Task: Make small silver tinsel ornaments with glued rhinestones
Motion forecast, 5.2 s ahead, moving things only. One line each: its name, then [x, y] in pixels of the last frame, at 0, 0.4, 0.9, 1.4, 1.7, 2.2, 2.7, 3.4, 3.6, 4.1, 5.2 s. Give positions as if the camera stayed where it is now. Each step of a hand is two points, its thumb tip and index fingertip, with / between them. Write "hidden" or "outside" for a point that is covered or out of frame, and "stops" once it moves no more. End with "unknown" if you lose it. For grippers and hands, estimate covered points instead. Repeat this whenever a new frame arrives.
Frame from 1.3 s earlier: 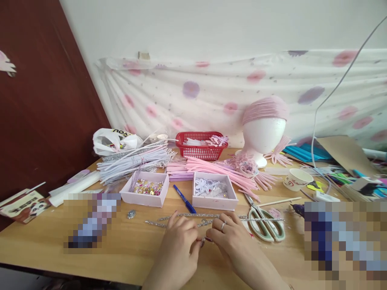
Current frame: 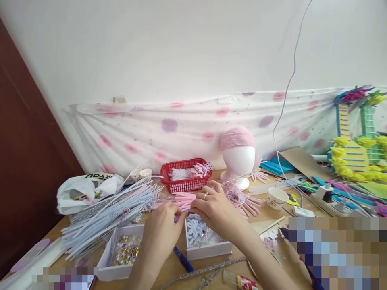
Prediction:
silver tinsel pipe cleaner: [231, 201] [233, 196] [233, 192] [234, 198] [234, 200] [234, 201] [234, 203] [231, 192] [232, 191] [233, 192] [225, 223]
left hand: [181, 211]/[183, 218] [182, 202]/[185, 209] [185, 198]/[188, 198] [182, 198]/[188, 196] [184, 196]/[189, 192] [183, 197]/[189, 195] [181, 196]/[187, 194] [188, 200]/[193, 200] [187, 201]/[191, 201] [189, 208]/[188, 212] [185, 192]/[187, 196]
right hand: [190, 208]/[195, 213] [193, 200]/[194, 205] [196, 194]/[194, 200] [195, 194]/[194, 202] [197, 194]/[195, 201] [196, 195]/[194, 203] [195, 195]/[193, 203] [197, 194]/[196, 197] [197, 195]/[196, 200] [198, 196]/[195, 201] [195, 193]/[196, 205]

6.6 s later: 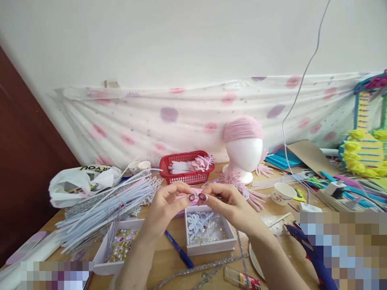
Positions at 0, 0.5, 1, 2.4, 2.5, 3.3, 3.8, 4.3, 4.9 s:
silver tinsel pipe cleaner: [237, 230] [241, 237] [241, 241] [240, 229] [239, 227] [243, 230] [251, 238] [235, 257] [259, 242]
left hand: [195, 196]/[193, 197] [193, 211]/[192, 214] [197, 206]/[190, 207] [193, 214]/[184, 223] [192, 204]/[183, 214] [194, 194]/[190, 197] [196, 209]/[193, 215] [187, 190]/[187, 199] [202, 229]/[198, 231]
right hand: [199, 195]/[202, 207] [201, 208]/[207, 220] [197, 210]/[199, 221] [203, 214]/[213, 224] [202, 212]/[213, 224] [203, 197]/[211, 208] [203, 203]/[209, 214] [187, 207]/[189, 221] [205, 212]/[218, 228]

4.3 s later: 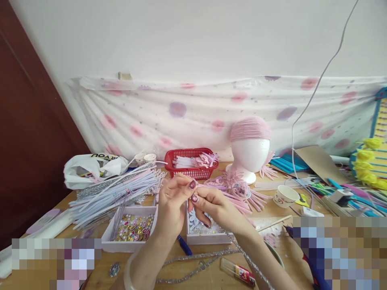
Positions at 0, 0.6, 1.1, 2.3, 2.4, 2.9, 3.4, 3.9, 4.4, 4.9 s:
silver tinsel pipe cleaner: [236, 243] [259, 234] [243, 234] [254, 229] [255, 228] [188, 180] [185, 161] [184, 148] [216, 199] [215, 220]
left hand: [194, 181]/[193, 188] [205, 218]/[201, 219] [194, 184]/[189, 189] [199, 191]/[197, 200] [203, 203]/[199, 209] [151, 172]/[148, 173] [137, 167]/[132, 166] [155, 169]/[150, 168] [196, 190]/[196, 198] [193, 178]/[191, 185]
right hand: [193, 196]/[193, 210] [209, 203]/[221, 218] [196, 199]/[199, 217] [204, 191]/[215, 212] [203, 197]/[214, 215] [214, 183]/[225, 197] [239, 166]/[234, 173] [309, 152]/[277, 148] [202, 189]/[196, 193] [196, 182]/[197, 193]

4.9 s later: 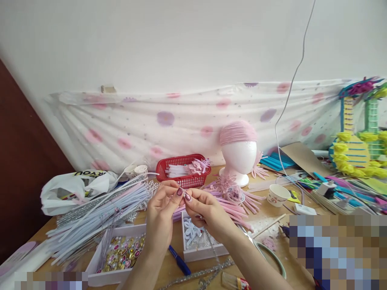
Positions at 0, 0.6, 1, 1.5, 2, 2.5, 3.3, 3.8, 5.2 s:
silver tinsel pipe cleaner: [207, 234] [183, 216] [184, 205] [184, 210] [206, 242] [196, 221] [235, 246] [225, 255] [219, 264]
left hand: [181, 191]/[181, 198] [182, 188]/[181, 189] [179, 201]/[183, 208] [178, 201]/[180, 209] [177, 193]/[178, 204] [187, 211]/[187, 222] [188, 207]/[185, 226] [174, 197]/[177, 212] [174, 200]/[179, 216]
right hand: [184, 195]/[188, 207] [180, 197]/[181, 201] [187, 207]/[186, 213] [185, 209]/[183, 217] [185, 202]/[184, 209] [194, 221]/[197, 230] [192, 223]/[198, 226] [184, 208]/[187, 208] [183, 204]/[188, 210]

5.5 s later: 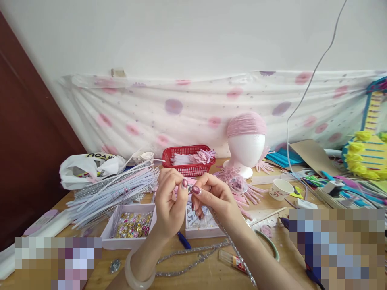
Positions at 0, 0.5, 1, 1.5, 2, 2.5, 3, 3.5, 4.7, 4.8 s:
silver tinsel pipe cleaner: [224, 231] [198, 219] [201, 207] [196, 193] [212, 220] [201, 220] [199, 219] [214, 211] [207, 213] [205, 212]
left hand: [182, 179]/[183, 196] [176, 180]/[183, 192] [183, 184]/[191, 188] [190, 181]/[188, 193] [178, 178]/[179, 195] [172, 181]/[178, 196] [181, 176]/[182, 192] [196, 189]/[184, 202] [179, 178]/[179, 196] [179, 178]/[181, 193]
right hand: [195, 188]/[198, 194] [183, 194]/[186, 189] [192, 187]/[191, 188] [196, 193]/[196, 196] [186, 193]/[191, 189] [182, 192]/[185, 193] [185, 188]/[188, 186] [196, 200]/[198, 198] [190, 194]/[191, 198] [190, 193]/[188, 195]

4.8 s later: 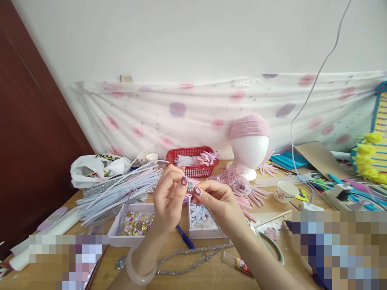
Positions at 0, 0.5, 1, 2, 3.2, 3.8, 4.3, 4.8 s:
silver tinsel pipe cleaner: [209, 209] [206, 190] [206, 193] [193, 222] [195, 215] [217, 208] [208, 204] [225, 221]
left hand: [184, 177]/[185, 191] [185, 185]/[191, 189] [191, 188]/[192, 198] [186, 183]/[193, 190] [187, 211]/[188, 221] [197, 188]/[194, 190] [195, 179]/[192, 186] [197, 190]/[189, 200]
right hand: [194, 191]/[192, 194] [195, 192]/[196, 189] [198, 197]/[197, 198] [191, 195]/[195, 189] [195, 212]/[195, 222] [199, 191]/[196, 197] [199, 185]/[196, 187] [199, 204]/[199, 209]

